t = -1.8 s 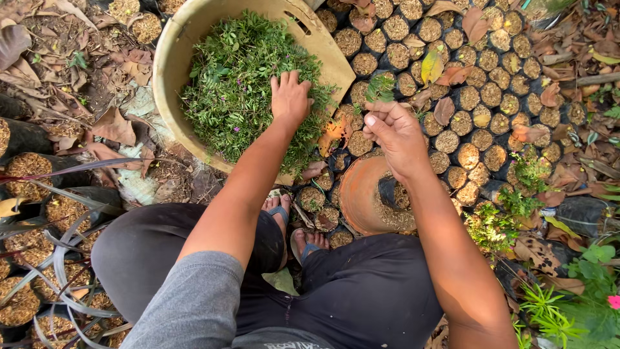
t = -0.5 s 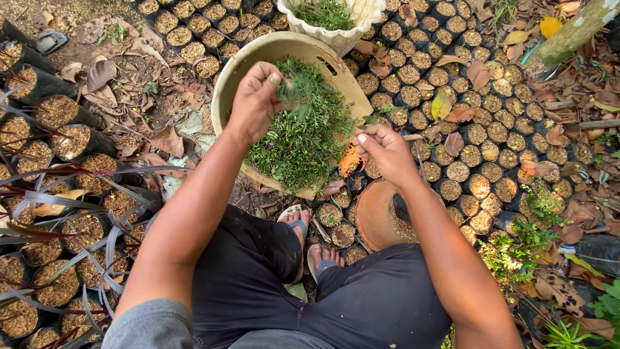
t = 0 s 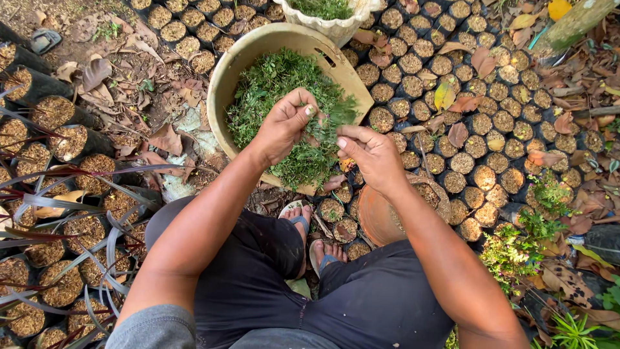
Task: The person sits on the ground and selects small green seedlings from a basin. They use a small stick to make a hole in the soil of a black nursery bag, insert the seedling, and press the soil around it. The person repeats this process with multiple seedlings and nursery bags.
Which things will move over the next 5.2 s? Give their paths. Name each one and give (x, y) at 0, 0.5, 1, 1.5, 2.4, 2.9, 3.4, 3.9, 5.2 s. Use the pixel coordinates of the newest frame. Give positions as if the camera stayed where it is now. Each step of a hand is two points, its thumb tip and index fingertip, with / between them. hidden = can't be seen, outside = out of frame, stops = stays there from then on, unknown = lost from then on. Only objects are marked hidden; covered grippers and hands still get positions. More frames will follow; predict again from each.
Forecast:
bunch of green seedlings: (336, 118) (331, 123) (348, 107) (342, 112) (346, 116) (359, 115) (356, 115) (272, 57) (286, 78)
left hand: (313, 107)/(316, 108) (315, 102)/(317, 104) (339, 131)/(339, 123) (329, 126)/(333, 128) (333, 130)/(335, 127) (338, 134)/(346, 137) (332, 133)/(336, 137) (253, 86)/(258, 88) (268, 90)/(274, 95)
right hand: (342, 142)/(337, 131) (331, 152)/(326, 149) (346, 132)/(344, 128) (350, 131)/(344, 127) (344, 139)/(339, 135) (359, 130)/(353, 124) (349, 131)/(346, 122) (333, 103)/(334, 103) (297, 98)/(299, 91)

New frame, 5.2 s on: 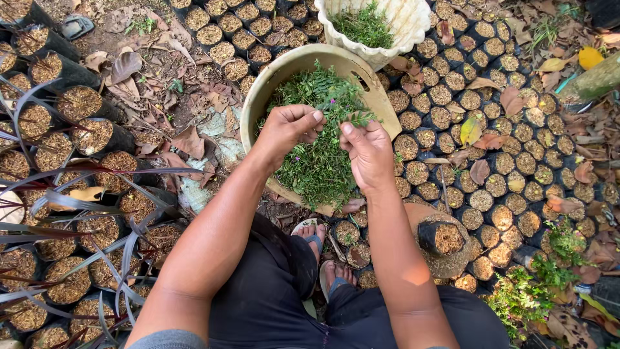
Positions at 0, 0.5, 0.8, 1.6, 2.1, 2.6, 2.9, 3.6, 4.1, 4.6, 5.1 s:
bunch of green seedlings: (339, 105) (347, 110) (352, 112) (348, 117) (344, 115) (349, 110) (351, 118) (356, 118) (351, 119) (329, 111) (322, 96)
left hand: (318, 115)/(322, 120) (326, 127)/(330, 133) (328, 129)/(331, 135) (328, 137)/(330, 142) (332, 137)/(334, 139) (327, 133)/(326, 130) (330, 134)/(326, 132) (335, 139)/(335, 143) (329, 139)/(328, 140) (311, 123)/(311, 125) (307, 112)/(308, 114)
right hand: (348, 126)/(350, 119) (344, 130)/(348, 124) (343, 131)/(348, 122) (342, 134)/(340, 134) (342, 132)/(343, 132) (338, 131)/(335, 129) (330, 131)/(331, 121) (340, 127)/(338, 122) (336, 134)/(332, 125) (388, 130)/(385, 130) (383, 149)/(385, 146)

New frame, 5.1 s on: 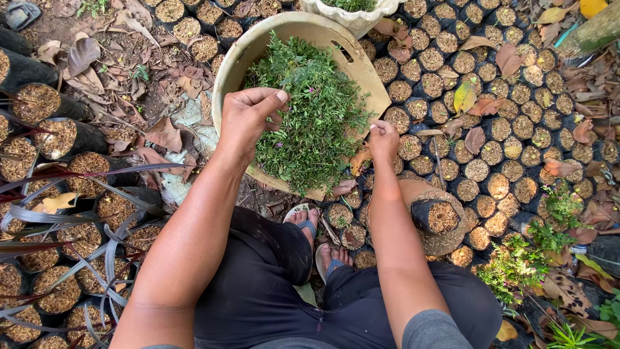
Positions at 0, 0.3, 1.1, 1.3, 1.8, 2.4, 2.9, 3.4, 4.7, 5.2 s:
bunch of green seedlings: (298, 76) (301, 74) (304, 74) (315, 79) (316, 77) (316, 85) (306, 84) (289, 71) (273, 51) (266, 50)
left hand: (284, 95)/(286, 98) (288, 98)/(290, 100) (296, 103)/(301, 107) (296, 109)/(302, 110) (300, 110)/(305, 114) (301, 115)/(304, 120) (302, 118)/(304, 124) (288, 102)/(291, 108) (276, 86)/(282, 93) (272, 83)/(280, 90)
right hand: (373, 126)/(375, 123) (359, 130)/(363, 135) (346, 95)/(343, 92) (319, 102)/(318, 103) (319, 101)/(318, 103) (312, 112)/(308, 113) (310, 111)/(307, 110) (359, 100)/(358, 96) (331, 96)/(332, 94) (349, 107)/(358, 95)

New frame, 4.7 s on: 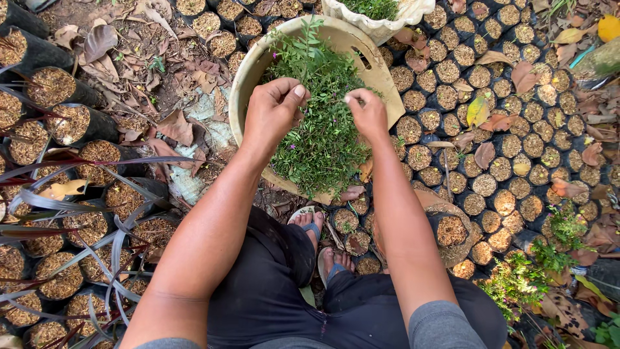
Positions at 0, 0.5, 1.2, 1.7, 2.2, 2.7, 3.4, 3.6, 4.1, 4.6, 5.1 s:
bunch of green seedlings: (302, 53) (297, 51) (301, 53) (308, 59) (329, 75) (333, 78) (360, 98) (363, 100) (399, 91) (365, 96) (351, 76)
left hand: (302, 88)/(307, 96) (298, 85)/(305, 93) (300, 85)/(306, 93) (306, 92)/(312, 101) (316, 105)/(322, 110) (322, 112)/(325, 120) (328, 119)/(329, 132) (328, 112)/(330, 128) (326, 124)/(316, 140) (338, 118)/(336, 111) (331, 111)/(329, 107)
right hand: (348, 101)/(350, 99) (365, 113)/(374, 102) (354, 104)/(353, 89) (346, 108)/(355, 88) (337, 112)/(350, 84) (334, 109)/(354, 85) (339, 116)/(332, 107) (341, 111)/(334, 102) (373, 97)/(367, 96) (345, 109)/(344, 105) (353, 108)/(350, 99)

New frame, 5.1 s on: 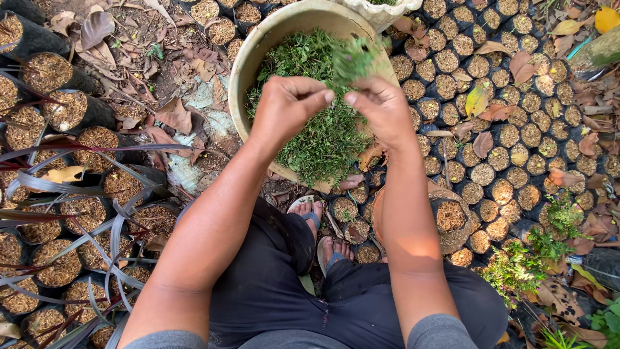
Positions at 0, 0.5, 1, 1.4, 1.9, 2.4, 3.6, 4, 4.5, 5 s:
bunch of green seedlings: (351, 62) (319, 44) (316, 36) (309, 32) (320, 44) (347, 64) (365, 72) (363, 74) (375, 82) (384, 80)
left hand: (331, 97)/(329, 94) (309, 77)/(308, 78) (306, 74)/(309, 77) (305, 69)/(308, 73) (310, 76)/(313, 82) (330, 91)/(333, 94) (337, 104)/(341, 111) (338, 103)/(339, 116) (343, 115)/(338, 130) (344, 107)/(344, 109)
right hand: (352, 96)/(349, 87) (336, 82)/(336, 77) (323, 77)/(329, 72) (330, 87)/(322, 76) (357, 83)/(357, 73) (361, 92)/(359, 82) (356, 94)/(354, 93) (348, 103)/(345, 99) (362, 100)/(349, 98) (366, 99)/(356, 94)

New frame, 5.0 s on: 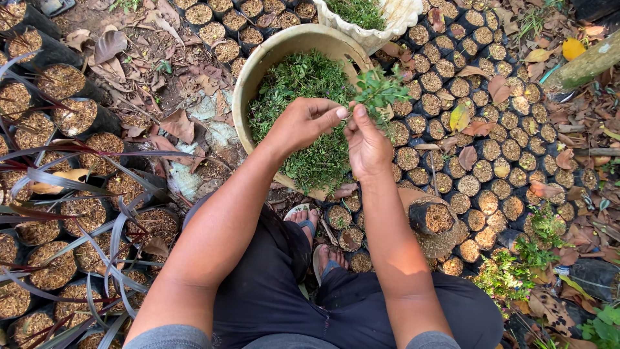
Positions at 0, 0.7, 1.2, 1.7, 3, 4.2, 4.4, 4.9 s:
bunch of green seedlings: (379, 92) (321, 50) (295, 34) (291, 32) (289, 30) (286, 28) (283, 29) (276, 30)
left hand: (344, 114)/(344, 117) (309, 81)/(314, 86) (291, 70)/(297, 72) (287, 69)/(293, 71) (287, 66)/(294, 69) (286, 64)/(293, 67) (284, 64)/(290, 67) (278, 64)/(285, 65)
right hand: (364, 109)/(354, 105) (343, 125)/(343, 120) (336, 135)/(339, 130) (345, 125)/(345, 118) (304, 134)/(297, 132) (304, 131)/(302, 123) (281, 130)/(280, 126) (279, 121)/(280, 118)

